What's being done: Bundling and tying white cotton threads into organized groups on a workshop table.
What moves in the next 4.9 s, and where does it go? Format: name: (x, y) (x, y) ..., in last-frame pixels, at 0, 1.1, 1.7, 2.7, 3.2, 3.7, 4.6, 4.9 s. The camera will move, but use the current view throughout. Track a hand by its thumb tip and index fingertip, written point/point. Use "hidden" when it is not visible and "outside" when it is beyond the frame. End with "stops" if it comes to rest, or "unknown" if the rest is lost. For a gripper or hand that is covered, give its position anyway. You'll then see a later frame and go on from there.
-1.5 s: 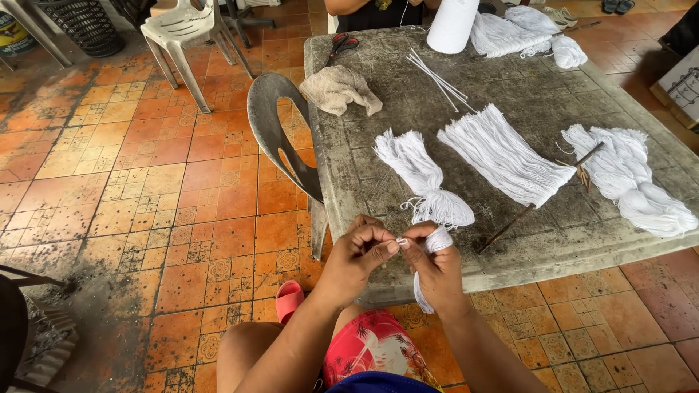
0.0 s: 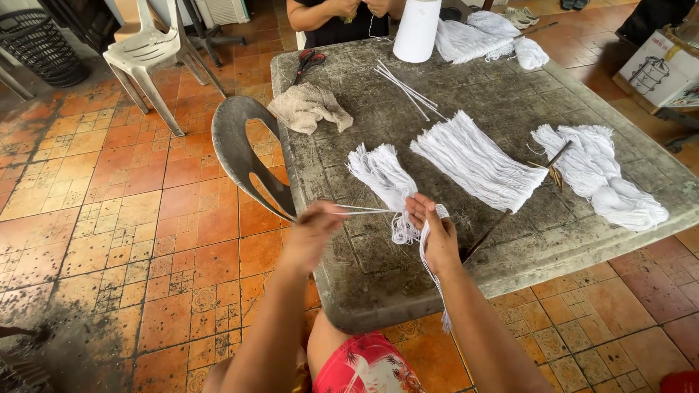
small bundle of white cotton threads: (430, 227) (379, 274) (378, 273) (570, 270) (476, 280) (436, 271) (490, 292) (510, 280)
left hand: (331, 206)/(341, 211) (347, 244)/(352, 243) (349, 251)/(351, 250) (201, 204)/(191, 197) (374, 173)/(384, 184) (392, 253)/(385, 263) (388, 266)/(385, 264) (368, 255)/(365, 259)
right hand: (430, 203)/(415, 195) (354, 251)/(350, 257) (357, 247)/(354, 244) (596, 248)/(588, 239) (454, 280)/(448, 281) (425, 252)/(421, 258) (487, 265)/(483, 267) (510, 258)/(506, 246)

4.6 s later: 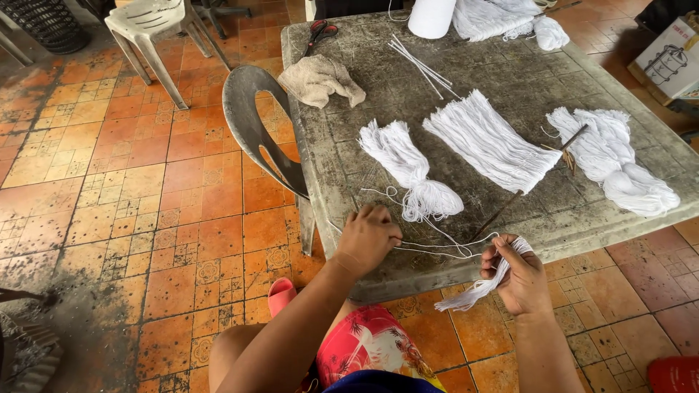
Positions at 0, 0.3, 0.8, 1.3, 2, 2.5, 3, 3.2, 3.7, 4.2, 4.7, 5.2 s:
small bundle of white cotton threads: (500, 269) (522, 257) (497, 255) (518, 253) (439, 267) (420, 269) (427, 250) (428, 251) (433, 250) (431, 271) (482, 232) (430, 254)
left hand: (398, 241)/(396, 239) (380, 229)/(376, 233) (335, 228)/(333, 228) (335, 232)/(331, 223) (409, 265)/(415, 244) (406, 256)/(405, 255) (384, 241)/(383, 236) (385, 251)/(381, 246) (390, 249)/(389, 255) (401, 239)/(400, 237) (371, 183)/(369, 191) (272, 188)/(267, 193)
right hand: (499, 242)/(495, 244) (524, 235)/(521, 224) (482, 241)/(477, 232) (512, 244)/(511, 213) (405, 251)/(406, 232) (412, 247)/(403, 253) (397, 251)/(391, 246) (400, 248)/(398, 246) (403, 249)/(405, 250) (410, 288)/(408, 290) (456, 225)/(457, 197) (404, 244)/(401, 239)

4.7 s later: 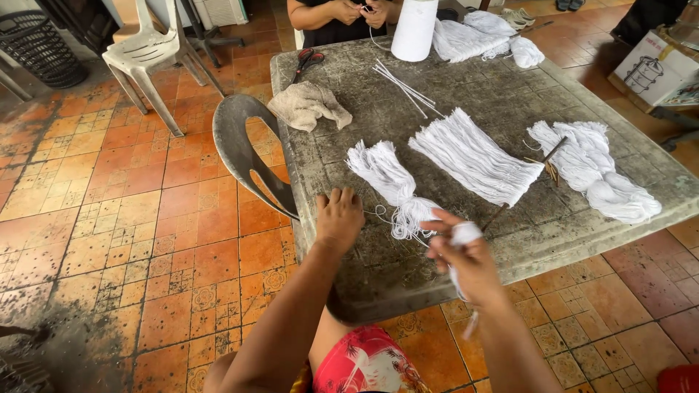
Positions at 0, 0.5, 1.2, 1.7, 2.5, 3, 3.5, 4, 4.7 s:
small bundle of white cotton threads: (462, 246) (414, 269) (453, 292) (453, 293) (461, 266) (480, 264) (418, 274) (417, 276) (409, 275)
left hand: (356, 202)/(355, 210) (258, 212)/(253, 216) (303, 228)/(306, 235) (358, 242)/(356, 248) (337, 251)/(333, 250) (343, 244)/(339, 246) (381, 270)/(390, 264) (377, 280)/(378, 276) (365, 277)/(363, 275)
right hand: (436, 240)/(437, 212) (388, 261)/(385, 256) (459, 256)/(454, 257) (460, 255)/(455, 252) (480, 229)/(472, 230) (496, 233)/(493, 232) (385, 277)/(384, 270) (387, 278)/(385, 275) (382, 278)/(376, 278)

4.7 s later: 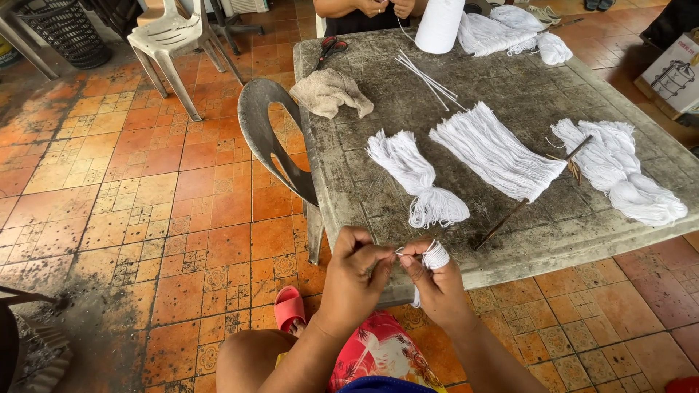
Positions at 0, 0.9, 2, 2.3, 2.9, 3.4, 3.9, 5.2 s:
small bundle of white cotton threads: (434, 258) (428, 266) (468, 205) (464, 208) (418, 253) (488, 251) (496, 257) (495, 247)
left hand: (391, 256)/(390, 254) (399, 261)/(400, 260) (415, 196)/(413, 196) (192, 190)/(202, 192) (375, 196)/(376, 200) (354, 204)/(354, 210) (353, 214)/(350, 217) (299, 246)/(298, 248)
right hand: (406, 259)/(400, 259) (439, 251)/(432, 249) (454, 195)/(455, 179) (449, 202)/(454, 185) (408, 225)/(404, 223) (479, 222)/(472, 222) (494, 224)/(485, 223) (461, 245)/(462, 241)

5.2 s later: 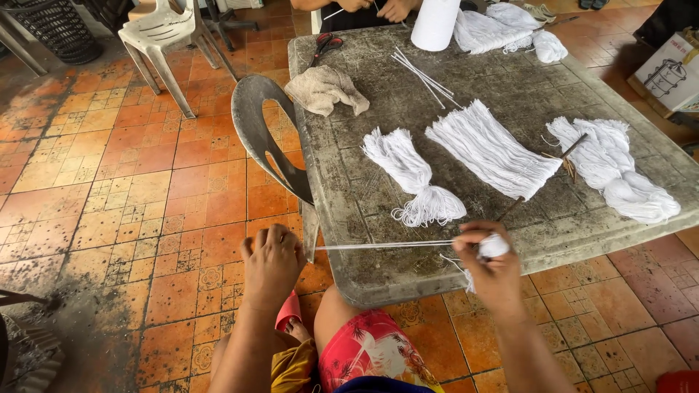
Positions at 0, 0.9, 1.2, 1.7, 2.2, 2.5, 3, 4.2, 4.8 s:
small bundle of white cotton threads: (491, 248) (403, 296) (425, 266) (436, 263) (425, 277) (483, 270) (456, 217) (403, 261) (476, 252)
left hand: (293, 249)/(292, 251) (408, 286)/(413, 283) (387, 256)/(388, 250) (394, 262)/(394, 266) (398, 261)/(399, 263) (406, 245)/(405, 245) (417, 210)/(405, 210) (369, 203)/(369, 208) (328, 226)/(329, 223)
right hand: (457, 246)/(458, 242) (390, 276)/(386, 272) (401, 263)/(397, 258) (409, 259)/(405, 256) (419, 278)/(395, 244) (507, 241)/(494, 195) (434, 214)/(437, 198) (383, 234)/(383, 226) (484, 223)/(477, 222)

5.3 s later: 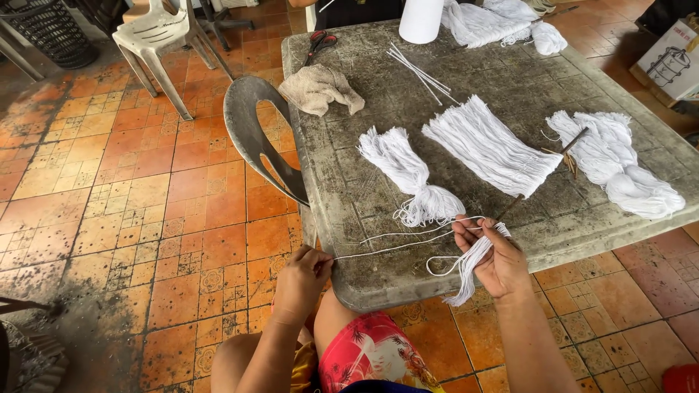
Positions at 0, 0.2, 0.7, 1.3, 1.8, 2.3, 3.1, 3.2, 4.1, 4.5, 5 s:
small bundle of white cotton threads: (476, 253) (477, 253) (475, 254) (493, 237) (442, 252) (409, 284) (447, 257) (448, 258) (528, 232) (455, 217) (446, 226)
left hand: (330, 262)/(328, 260) (369, 285)/(369, 286) (363, 241)/(356, 242) (289, 227)/(290, 232) (403, 251)/(404, 245) (406, 257)/(409, 258) (404, 246)/(403, 252) (405, 249)/(404, 254) (396, 205)/(392, 207) (372, 189)/(384, 202) (271, 177)/(278, 183)
right hand: (484, 224)/(477, 223) (482, 226)/(475, 224) (480, 225)/(474, 227) (454, 233)/(457, 232) (411, 247)/(408, 246) (404, 257)/(398, 251) (417, 251)/(413, 248) (414, 250)/(417, 250) (537, 208)/(540, 168) (450, 201)/(445, 184) (429, 218)/(425, 204)

